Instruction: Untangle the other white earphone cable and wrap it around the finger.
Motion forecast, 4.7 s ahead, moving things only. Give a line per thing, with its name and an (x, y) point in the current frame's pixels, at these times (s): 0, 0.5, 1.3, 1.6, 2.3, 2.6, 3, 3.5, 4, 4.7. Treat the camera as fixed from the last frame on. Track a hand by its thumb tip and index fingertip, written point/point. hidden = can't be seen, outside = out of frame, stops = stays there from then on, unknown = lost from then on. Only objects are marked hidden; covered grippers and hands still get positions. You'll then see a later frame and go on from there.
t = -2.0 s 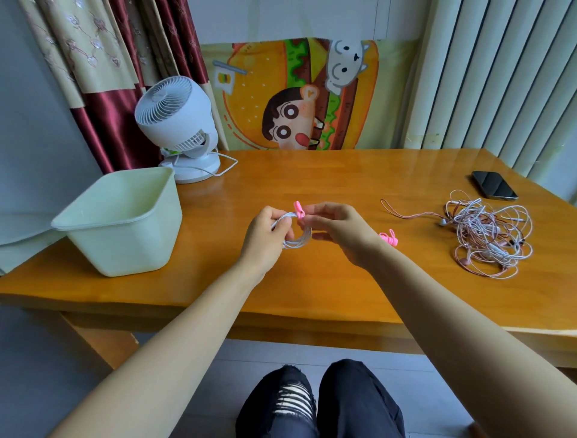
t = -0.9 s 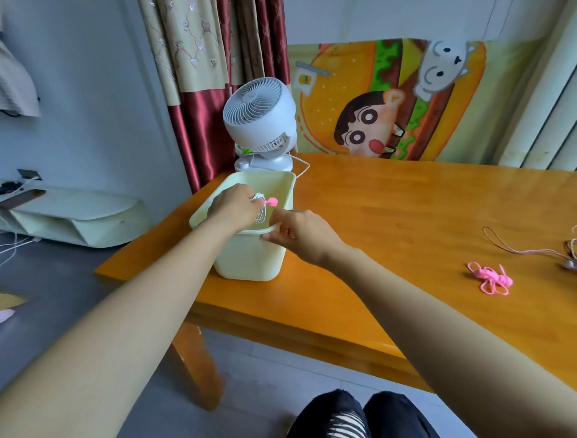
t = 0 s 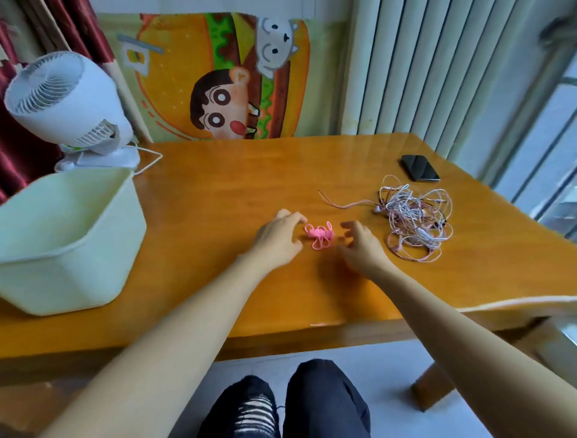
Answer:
bunch of pink straps: (319, 235) (237, 204) (225, 208) stops
white earphone cable: hidden hidden hidden hidden hidden (356, 194) (303, 193) (290, 214) (277, 199) (302, 232)
tangled pile of earphone cables: (415, 219) (415, 219) (415, 212) (421, 211) (410, 218) (427, 211) (409, 218) (409, 218) (411, 226) (388, 228)
left hand: (296, 241)/(305, 221) (250, 213)/(251, 201) (361, 222)/(366, 218) (369, 217)/(385, 220) (368, 218)/(372, 224) (346, 162)/(364, 194) (299, 192)/(307, 199) (280, 213)/(281, 191) (243, 199)/(256, 208) (294, 225)/(298, 236)
right hand: (337, 243)/(340, 228) (324, 234)/(312, 224) (412, 221)/(405, 220) (385, 241)/(374, 245) (405, 183)/(401, 171) (355, 196)/(356, 189) (346, 194)/(343, 186) (302, 217)/(300, 224) (340, 194)/(341, 200) (330, 248)/(330, 239)

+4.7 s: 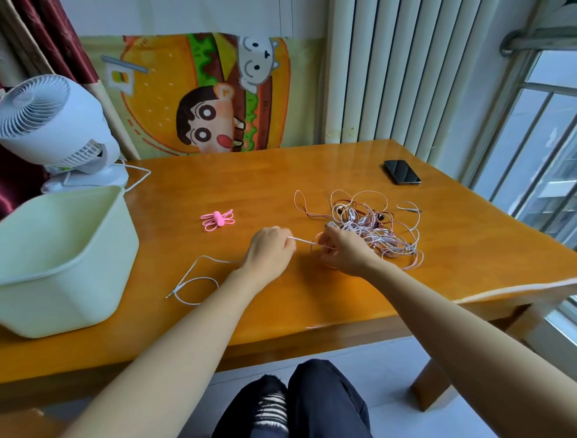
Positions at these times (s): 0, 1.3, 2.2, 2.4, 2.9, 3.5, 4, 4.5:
white earphone cable: (293, 238) (274, 254) (246, 210) (221, 258) (231, 275) (238, 266) (240, 265) (221, 254)
tangled pile of earphone cables: (374, 229) (372, 234) (357, 237) (346, 242) (340, 246) (340, 237) (348, 240) (343, 250)
left hand: (285, 232)/(290, 243) (297, 241)/(296, 246) (239, 206)/(247, 210) (266, 227)/(264, 196) (295, 231)/(296, 235) (273, 199)/(275, 198) (274, 197)/(278, 194) (235, 191)/(240, 188)
right hand: (321, 252)/(321, 244) (319, 246)/(318, 240) (324, 219)/(324, 219) (308, 226)/(308, 228) (346, 224)/(349, 215) (353, 217)/(350, 213) (351, 224)/(356, 200) (324, 213)/(320, 222)

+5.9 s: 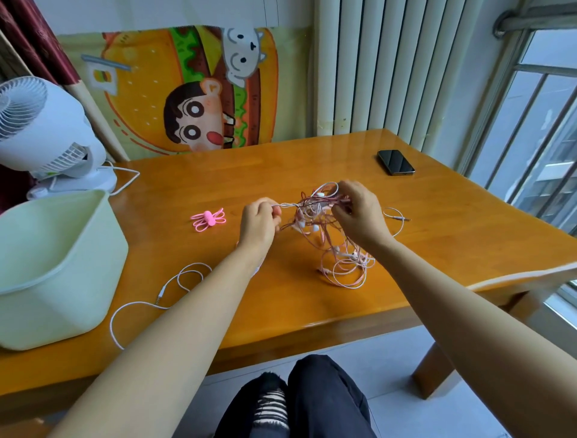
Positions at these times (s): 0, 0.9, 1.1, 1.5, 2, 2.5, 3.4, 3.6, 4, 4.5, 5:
tangled pile of earphone cables: (329, 230) (325, 253) (324, 254) (330, 255) (324, 253) (316, 246) (318, 253) stops
left hand: (264, 212)/(279, 215) (262, 217)/(279, 225) (264, 225)/(279, 223) (290, 226)/(288, 229) (280, 204)/(285, 211) (278, 207)/(286, 214) (296, 224)/(291, 228) (292, 226)/(291, 225) (294, 230)/(293, 225) (289, 231)/(292, 234) (287, 229)/(286, 222)
right hand: (334, 205)/(328, 197) (292, 231)/(294, 227) (297, 229)/(294, 226) (298, 232)/(305, 218) (314, 228)/(315, 227) (298, 217)/(299, 215) (292, 232)/(299, 234) (298, 224)/(299, 228) (297, 226)/(299, 233) (296, 227)/(298, 231) (296, 238)/(298, 243)

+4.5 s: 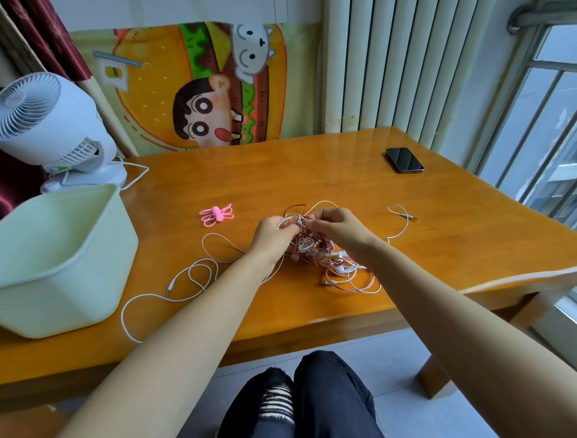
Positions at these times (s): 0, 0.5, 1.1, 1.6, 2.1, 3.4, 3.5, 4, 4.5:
left hand: (297, 227)/(300, 230) (295, 225)/(295, 218) (301, 218)/(294, 235) (305, 227)/(296, 234) (300, 234)/(299, 238) (301, 238)/(297, 236) (302, 233)/(295, 234) (289, 226)/(300, 234) (281, 211)/(302, 215)
right hand: (304, 223)/(306, 227) (304, 234)/(306, 239) (305, 225)/(310, 230) (303, 217)/(305, 223) (300, 225)/(301, 226) (306, 235)/(306, 228) (307, 232)/(307, 225) (316, 244)/(311, 234) (315, 222)/(314, 225)

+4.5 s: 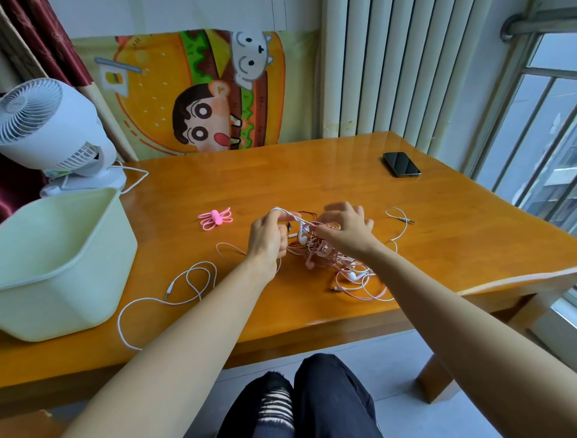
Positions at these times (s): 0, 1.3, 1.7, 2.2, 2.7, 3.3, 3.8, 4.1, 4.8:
left hand: (279, 214)/(300, 218) (286, 227)/(284, 200) (289, 235)/(292, 238) (294, 230)/(295, 233) (289, 227)/(289, 232) (290, 232)/(289, 235) (280, 211)/(283, 214) (277, 212)/(280, 215) (294, 230)/(295, 233)
right hand: (313, 225)/(312, 228) (296, 226)/(295, 230) (310, 239)/(298, 223) (307, 231)/(306, 225) (302, 232)/(299, 225) (302, 227)/(302, 234) (309, 232)/(304, 239) (308, 234)/(304, 237) (304, 233)/(305, 226)

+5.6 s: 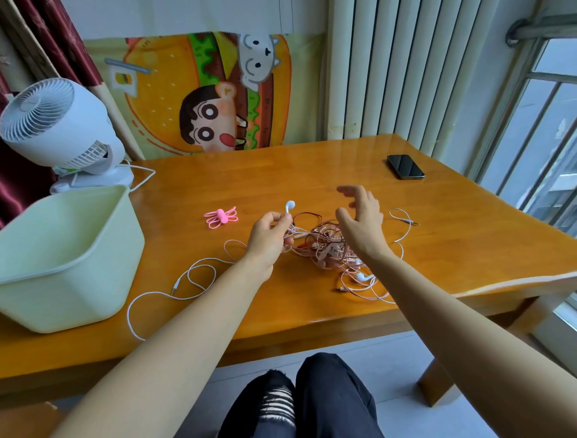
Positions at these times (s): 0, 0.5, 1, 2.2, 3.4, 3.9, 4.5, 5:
white earphone cable: (216, 266) (215, 267) (215, 268) (215, 268) (217, 267) (224, 264) (270, 267) (247, 275)
tangled pile of earphone cables: (334, 251) (337, 260) (336, 262) (334, 263) (338, 262) (335, 258) (373, 217) (383, 221)
left hand: (288, 214)/(292, 220) (290, 226)/(296, 229) (293, 229)/(296, 231) (300, 233)/(301, 234) (286, 212)/(291, 219) (260, 210)/(266, 213) (267, 204)/(274, 203) (255, 234)/(243, 220)
right hand: (340, 208)/(336, 192) (309, 229)/(308, 236) (310, 231)/(307, 238) (307, 231)/(311, 235) (310, 226)/(305, 228) (307, 263)/(322, 212) (353, 227)/(369, 192) (318, 257)/(318, 252)

